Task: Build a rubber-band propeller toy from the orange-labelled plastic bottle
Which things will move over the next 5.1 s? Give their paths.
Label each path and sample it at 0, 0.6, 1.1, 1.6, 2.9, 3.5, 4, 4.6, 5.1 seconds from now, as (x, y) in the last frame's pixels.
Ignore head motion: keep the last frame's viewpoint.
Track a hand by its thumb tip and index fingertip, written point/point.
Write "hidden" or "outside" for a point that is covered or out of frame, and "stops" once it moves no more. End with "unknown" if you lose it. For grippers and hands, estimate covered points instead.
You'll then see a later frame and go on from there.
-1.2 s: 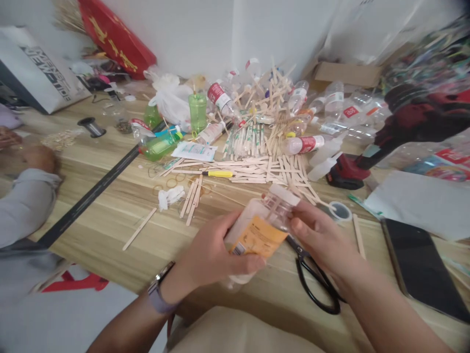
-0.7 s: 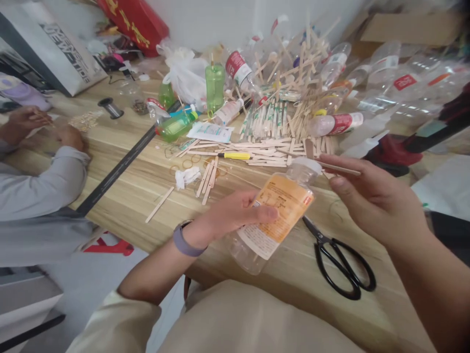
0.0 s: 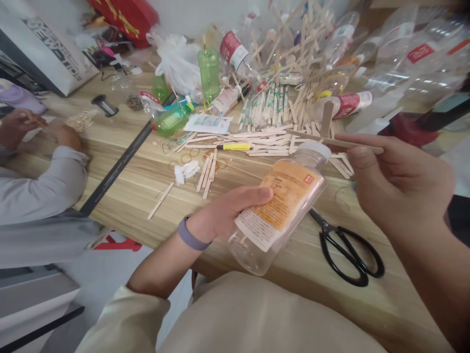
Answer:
orange-labelled clear plastic bottle: (278, 209) (272, 211) (273, 214) (277, 218) (310, 249) (304, 245) (321, 255) (304, 212) (324, 221)
wooden craft-stick propeller: (325, 140) (341, 131) (353, 121) (334, 159) (364, 179) (352, 175) (367, 195) (328, 178) hidden
left hand: (273, 189)/(284, 208) (260, 185)/(299, 206) (258, 174)/(299, 215) (294, 217)/(294, 203) (348, 281)/(346, 254) (349, 271)/(343, 241) (344, 304)/(346, 248) (327, 243)/(312, 207) (239, 234)/(228, 256)
right hand: (352, 147)/(335, 136) (377, 142)/(349, 129) (406, 160)/(376, 121) (339, 188)/(332, 157) (386, 207)/(306, 171) (333, 192)/(309, 184) (358, 224)/(338, 209) (310, 199)/(304, 176) (329, 181)/(321, 183)

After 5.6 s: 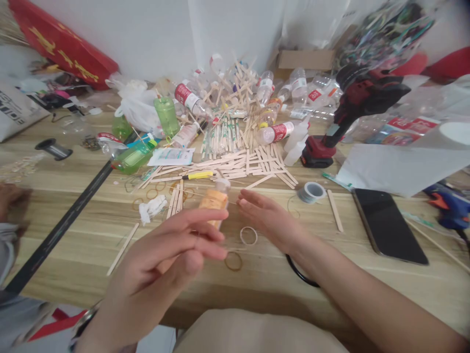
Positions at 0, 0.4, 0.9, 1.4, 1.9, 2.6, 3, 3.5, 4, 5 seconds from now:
white plastic ring: (249, 235) (249, 235) (249, 235) (249, 235) (249, 235) (249, 235) (249, 235) (250, 227) (261, 253) (264, 262)
thin tan rubber band: (200, 235) hidden hidden hidden (261, 261) (270, 258) (274, 257) (238, 246) (267, 252) (275, 262)
left hand: (205, 248)/(227, 258) (260, 237)/(277, 244) (313, 282)/(321, 277) (237, 251)/(239, 238) (240, 266)/(239, 278) (274, 276)/(279, 273) (272, 263)/(270, 278) (248, 256)/(240, 265) (264, 257)/(265, 267) (271, 267)/(269, 283)

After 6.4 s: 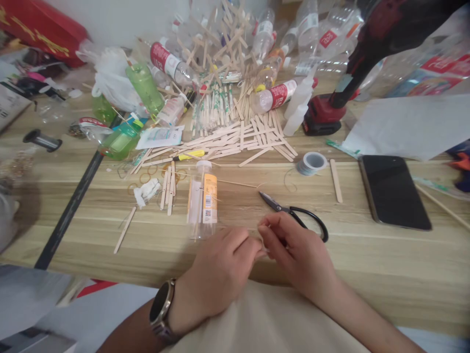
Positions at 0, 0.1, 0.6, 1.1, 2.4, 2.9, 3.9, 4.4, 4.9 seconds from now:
white plastic ring: (264, 254) (266, 252) (274, 260) (272, 260) (270, 247) (269, 252) (277, 256) (271, 258) (265, 233)
thin tan rubber band: (262, 243) (262, 241) (274, 238) (272, 239) (273, 232) (276, 241) hidden hidden (263, 241)
left hand: (260, 249)/(254, 259) (259, 248)/(253, 259) (264, 247)/(257, 257) (259, 245)/(256, 254) (271, 253)/(261, 263) (266, 248)/(265, 265) (268, 257)/(266, 263) (264, 258)/(261, 265) (265, 235)/(252, 242)
right hand: (263, 227)/(262, 234) (261, 225)/(262, 232) (271, 222)/(270, 227) (277, 223)/(275, 228) (277, 220)/(277, 225) (284, 230)/(280, 233) (262, 223)/(265, 232) (259, 245)/(259, 253) (272, 242)/(268, 244)

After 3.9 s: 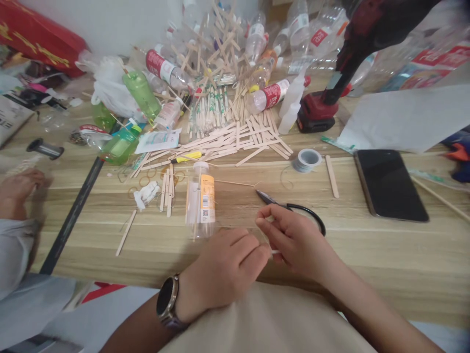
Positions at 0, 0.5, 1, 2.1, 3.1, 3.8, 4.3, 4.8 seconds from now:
white plastic ring: (272, 252) (268, 254) (260, 230) (259, 236) (254, 241) (255, 235) (261, 251) (255, 242)
left hand: (264, 253)/(262, 259) (261, 255)/(258, 262) (261, 232)/(248, 239) (258, 238)/(254, 247) (251, 231)/(253, 238) (250, 242)/(251, 250) (249, 237)/(257, 243) (254, 235)/(252, 239)
right hand: (258, 220)/(261, 229) (257, 242)/(256, 250) (267, 239)/(264, 241) (271, 250)/(263, 261) (258, 229)/(254, 231) (262, 241)/(255, 248) (263, 235)/(263, 245) (266, 233)/(261, 237)

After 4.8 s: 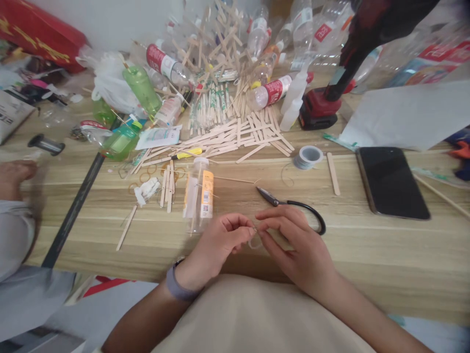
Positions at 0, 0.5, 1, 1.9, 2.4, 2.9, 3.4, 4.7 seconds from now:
white plastic ring: (255, 237) (259, 236) (258, 238) (271, 247) (265, 265) (265, 262) (270, 255) hidden
thin tan rubber band: (256, 229) (259, 232) (258, 234) (277, 238) (266, 247) (261, 236) (274, 237) hidden
left hand: (254, 231)/(251, 235) (254, 238)/(254, 238) (253, 236)/(252, 237) (259, 246)/(253, 250) (262, 243)/(263, 258) (262, 240)/(261, 256) (263, 241)/(262, 257) (261, 236)/(266, 237)
right hand: (266, 228)/(261, 233) (272, 226)/(269, 236) (267, 229)/(265, 240) (289, 230)/(289, 242) (288, 239)/(285, 260) (280, 235)/(270, 250) (277, 235)/(271, 232) (268, 232)/(266, 241)

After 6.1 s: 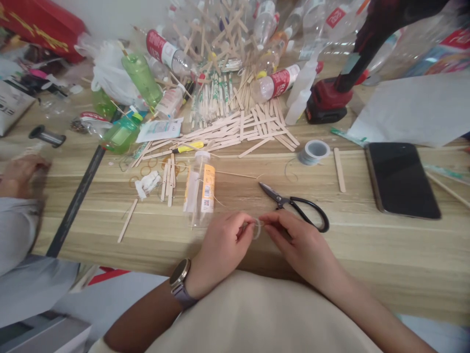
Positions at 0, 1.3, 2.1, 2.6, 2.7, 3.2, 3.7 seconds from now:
white plastic ring: (256, 228) (260, 225) (259, 222) (269, 231) (263, 222) (261, 225) (267, 217)
thin tan rubber band: hidden (261, 231) (266, 233) (271, 237) (267, 233) (259, 234) (257, 230)
left hand: (250, 226)/(254, 229) (252, 226)/(256, 231) (255, 232)/(259, 238) (258, 237)/(261, 246) (258, 236)/(259, 245) (256, 232)/(256, 239) (251, 235)/(255, 229)
right hand: (270, 224)/(260, 223) (266, 235)/(263, 241) (274, 230)/(274, 235) (277, 231)/(279, 237) (277, 228)/(278, 232) (272, 240)/(262, 251) (272, 229)/(266, 242)

